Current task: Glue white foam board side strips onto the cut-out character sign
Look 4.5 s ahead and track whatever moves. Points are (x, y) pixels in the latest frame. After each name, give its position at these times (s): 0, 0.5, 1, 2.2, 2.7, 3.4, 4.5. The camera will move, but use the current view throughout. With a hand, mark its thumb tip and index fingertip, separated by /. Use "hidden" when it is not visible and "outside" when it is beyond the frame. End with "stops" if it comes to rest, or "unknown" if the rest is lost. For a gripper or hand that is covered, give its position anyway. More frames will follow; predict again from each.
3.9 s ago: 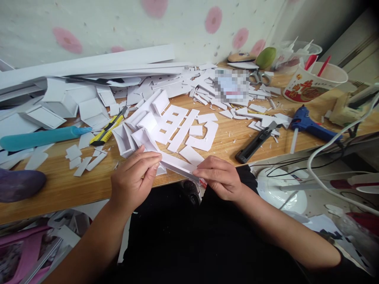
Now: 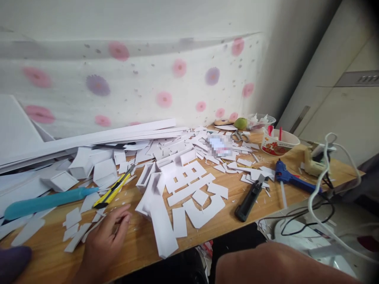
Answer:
short white foam strip: hidden hidden hidden (139, 208) (138, 207) (143, 210) (148, 197)
left hand: (128, 218)/(129, 207) (128, 218)/(132, 211) (101, 223)/(106, 218) (135, 208)/(132, 213) (131, 211)/(136, 207) (139, 214)/(140, 212) (147, 204)/(145, 211)

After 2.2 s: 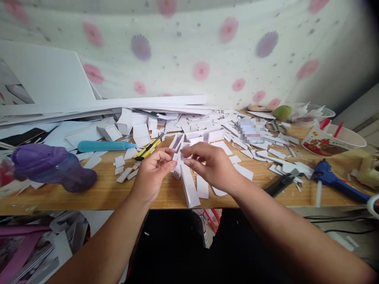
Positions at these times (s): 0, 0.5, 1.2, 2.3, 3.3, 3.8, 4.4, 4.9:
left hand: (174, 161)/(170, 164) (167, 164)/(170, 163) (172, 169)/(173, 167) (178, 164)/(176, 168) (176, 163)/(175, 169) (177, 163)/(175, 169) (178, 165)/(176, 170) (178, 166)/(176, 171)
right hand: (187, 162)/(181, 159) (183, 152)/(177, 155) (180, 166)/(177, 168) (218, 170)/(213, 172) (234, 188)/(230, 188) (235, 190)/(229, 189) stops

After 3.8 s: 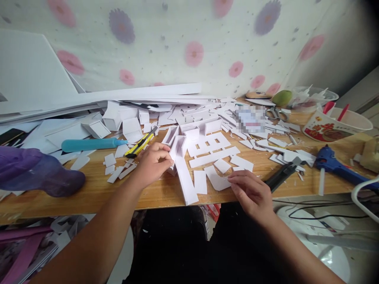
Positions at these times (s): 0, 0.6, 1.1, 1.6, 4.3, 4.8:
short white foam strip: (173, 153) (174, 153) (173, 153) (172, 153) (228, 199) (193, 185)
blue hot glue gun: (336, 165) (336, 165) (336, 165) (336, 165) (337, 162) (269, 231)
left hand: (171, 159)/(170, 166) (172, 161)/(171, 167) (172, 162)/(171, 167) (170, 159)/(170, 165) (231, 210)/(218, 215) (197, 203)/(188, 207)
right hand: (235, 184)/(228, 183) (234, 185)/(228, 185) (233, 186)/(227, 185) (231, 185)/(225, 185) (344, 177)/(344, 160) (245, 243)/(245, 239)

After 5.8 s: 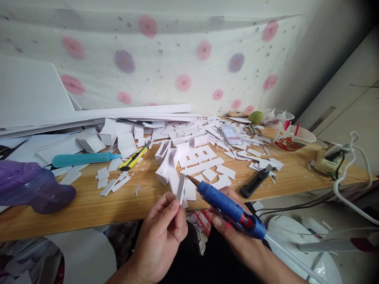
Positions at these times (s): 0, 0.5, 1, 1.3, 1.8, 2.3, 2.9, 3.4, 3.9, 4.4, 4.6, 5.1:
short white foam strip: (181, 189) (182, 190) (183, 187) (181, 186) (178, 184) (182, 196) (179, 197) (177, 197) (176, 196) (176, 192) (180, 188) (183, 187)
blue hot glue gun: (227, 208) (227, 210) (229, 215) (226, 218) (222, 225) (241, 213) (239, 209) (240, 211) (239, 213) (241, 208) (232, 211) (219, 219)
left hand: (180, 200)/(176, 208) (181, 201)/(178, 210) (183, 200)/(178, 210) (182, 199)/(176, 208) (177, 197)/(171, 206) (175, 202)/(172, 214) (169, 203)/(168, 202) (165, 199)/(167, 202) (160, 198)/(165, 200) (162, 196)/(165, 196) (165, 194)/(167, 196) (170, 197)/(172, 200)
right hand: (212, 215)/(214, 220) (213, 218)/(215, 223) (213, 222)/(213, 226) (213, 225)/(215, 230) (210, 232)/(212, 238) (224, 224)/(216, 221) (229, 224)/(224, 225) (228, 225)/(226, 225) (228, 228)/(230, 231) (228, 220)/(224, 217) (218, 222)/(217, 224) (208, 225)/(217, 233)

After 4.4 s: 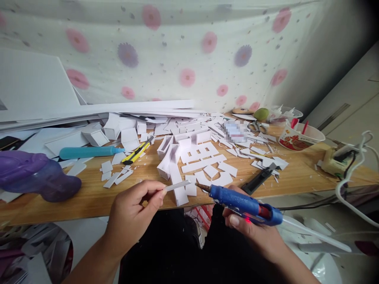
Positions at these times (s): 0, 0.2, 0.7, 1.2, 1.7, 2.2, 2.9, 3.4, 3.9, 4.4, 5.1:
short white foam strip: (176, 186) (180, 183) (183, 182) (182, 184) (179, 186) (178, 187) (180, 184) (168, 173) (159, 165) (159, 161) hidden
blue hot glue gun: (241, 204) (232, 208) (220, 214) (222, 210) (228, 208) (227, 211) (239, 215) (302, 171) (311, 171) (303, 172) (303, 172)
left hand: (162, 190)/(165, 190) (166, 188)/(167, 190) (170, 191)/(172, 194) (167, 190)/(170, 193) (165, 191)/(168, 193) (163, 192)/(168, 194) (163, 187)/(164, 188) unknown
right hand: (227, 216)/(224, 213) (217, 218)/(216, 219) (207, 220)/(216, 228) (210, 215)/(219, 224) (215, 210)/(227, 221) (218, 213)/(227, 219) (226, 218)/(232, 220) (295, 177)/(301, 172) (306, 177)/(313, 168) (203, 199)/(195, 189) (201, 196)/(194, 188)

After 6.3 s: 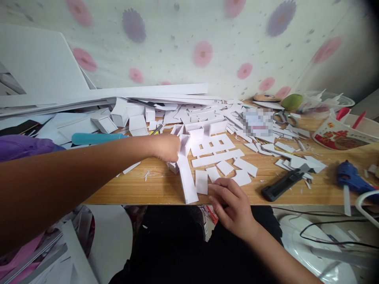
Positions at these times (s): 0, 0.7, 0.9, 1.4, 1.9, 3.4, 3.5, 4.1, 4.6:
blue hot glue gun: (354, 181) (354, 181) (354, 181) (354, 181) (354, 181) (347, 177) (357, 179) (270, 187) (206, 163)
right hand: (215, 197)/(208, 189) (213, 196)/(207, 188) (213, 196)/(207, 189) (183, 178)/(183, 161) (178, 177)/(174, 160) (359, 192)/(357, 182) (352, 187)/(354, 183) (260, 197)/(258, 195) (206, 175)/(200, 166)

